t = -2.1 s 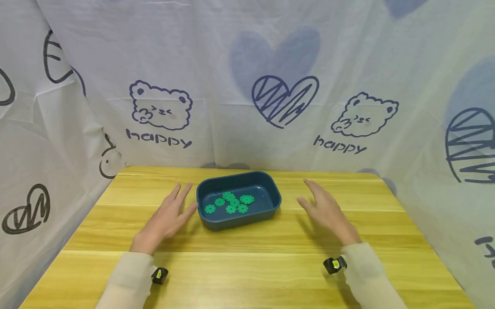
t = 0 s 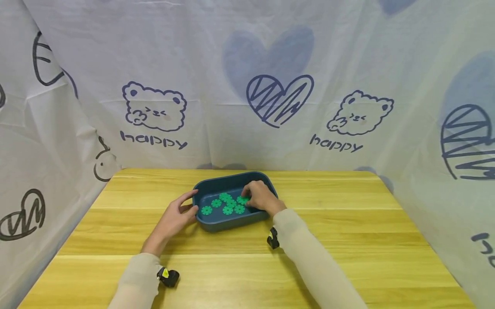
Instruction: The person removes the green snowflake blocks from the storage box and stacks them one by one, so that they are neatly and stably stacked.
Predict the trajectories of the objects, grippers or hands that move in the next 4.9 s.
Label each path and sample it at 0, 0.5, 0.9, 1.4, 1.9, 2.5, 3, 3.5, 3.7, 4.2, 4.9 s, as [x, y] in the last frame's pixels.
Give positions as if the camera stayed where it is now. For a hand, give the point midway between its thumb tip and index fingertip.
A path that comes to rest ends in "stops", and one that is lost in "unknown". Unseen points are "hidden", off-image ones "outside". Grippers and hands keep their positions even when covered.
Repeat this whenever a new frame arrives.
green snowflake block: [245, 201] [245, 201] [244, 201] [245, 201] [245, 202] [245, 200] [256, 195] [277, 195] [288, 199] [301, 211] [305, 220]
right hand: [242, 198] [241, 198] [239, 199] [241, 199] [242, 200] [241, 198] [253, 194] [274, 194] [283, 198] [296, 209] [299, 218]

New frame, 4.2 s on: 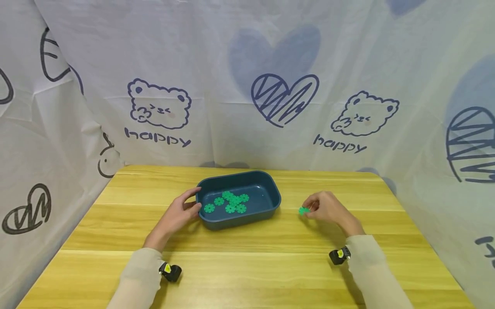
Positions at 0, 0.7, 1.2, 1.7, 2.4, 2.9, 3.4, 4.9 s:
green snowflake block: [304, 211] [307, 220] stops
right hand: [299, 209] [302, 218] [303, 218] [295, 204] [249, 199] [240, 204] [238, 207] [241, 202]

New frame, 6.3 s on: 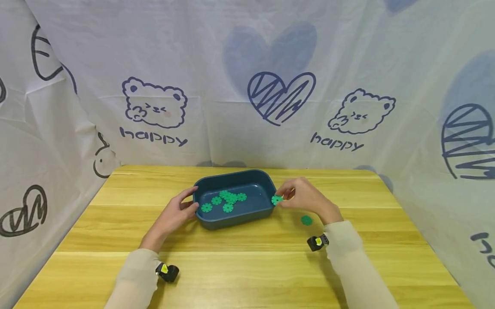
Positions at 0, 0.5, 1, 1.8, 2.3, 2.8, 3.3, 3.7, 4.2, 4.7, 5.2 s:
green snowflake block: [277, 200] [295, 206] [304, 214] [307, 219] stops
right hand: [274, 199] [291, 205] [298, 212] [302, 216] [300, 217] [300, 217] [300, 217] [300, 218] [296, 209] [271, 195] [251, 194]

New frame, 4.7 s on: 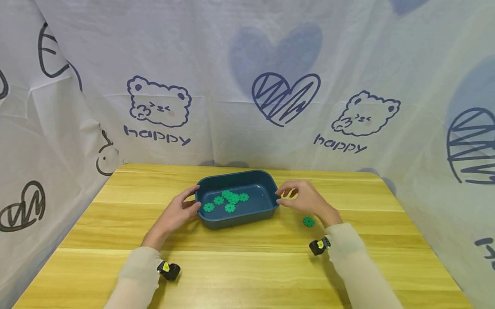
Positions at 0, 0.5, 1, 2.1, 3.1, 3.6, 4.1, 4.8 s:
green snowflake block: [244, 197] [244, 197] [244, 197] [243, 200] [245, 201] [247, 200] [252, 196] [271, 196]
right hand: [274, 196] [254, 194] [244, 196] [241, 197] [244, 198] [246, 197] [251, 195] [269, 196]

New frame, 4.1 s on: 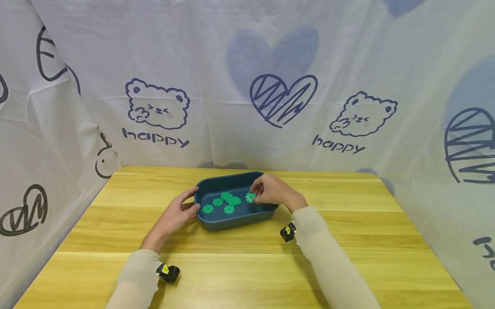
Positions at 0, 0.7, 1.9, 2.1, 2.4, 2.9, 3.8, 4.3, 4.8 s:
green snowflake block: [251, 197] [270, 197] [306, 212] [307, 213] [308, 216] [307, 220] stops
right hand: [250, 196] [268, 197] [303, 210] [305, 211] [304, 214] [304, 217] stops

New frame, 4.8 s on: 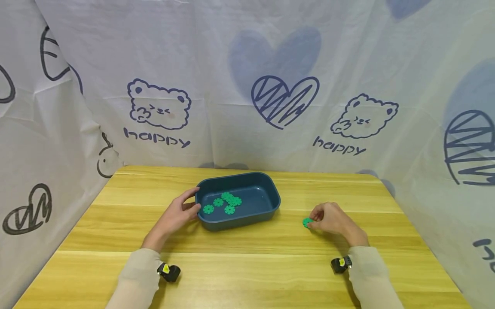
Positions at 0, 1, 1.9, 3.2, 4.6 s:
right hand: [304, 220] [298, 206] [254, 195] [236, 199] [240, 197]

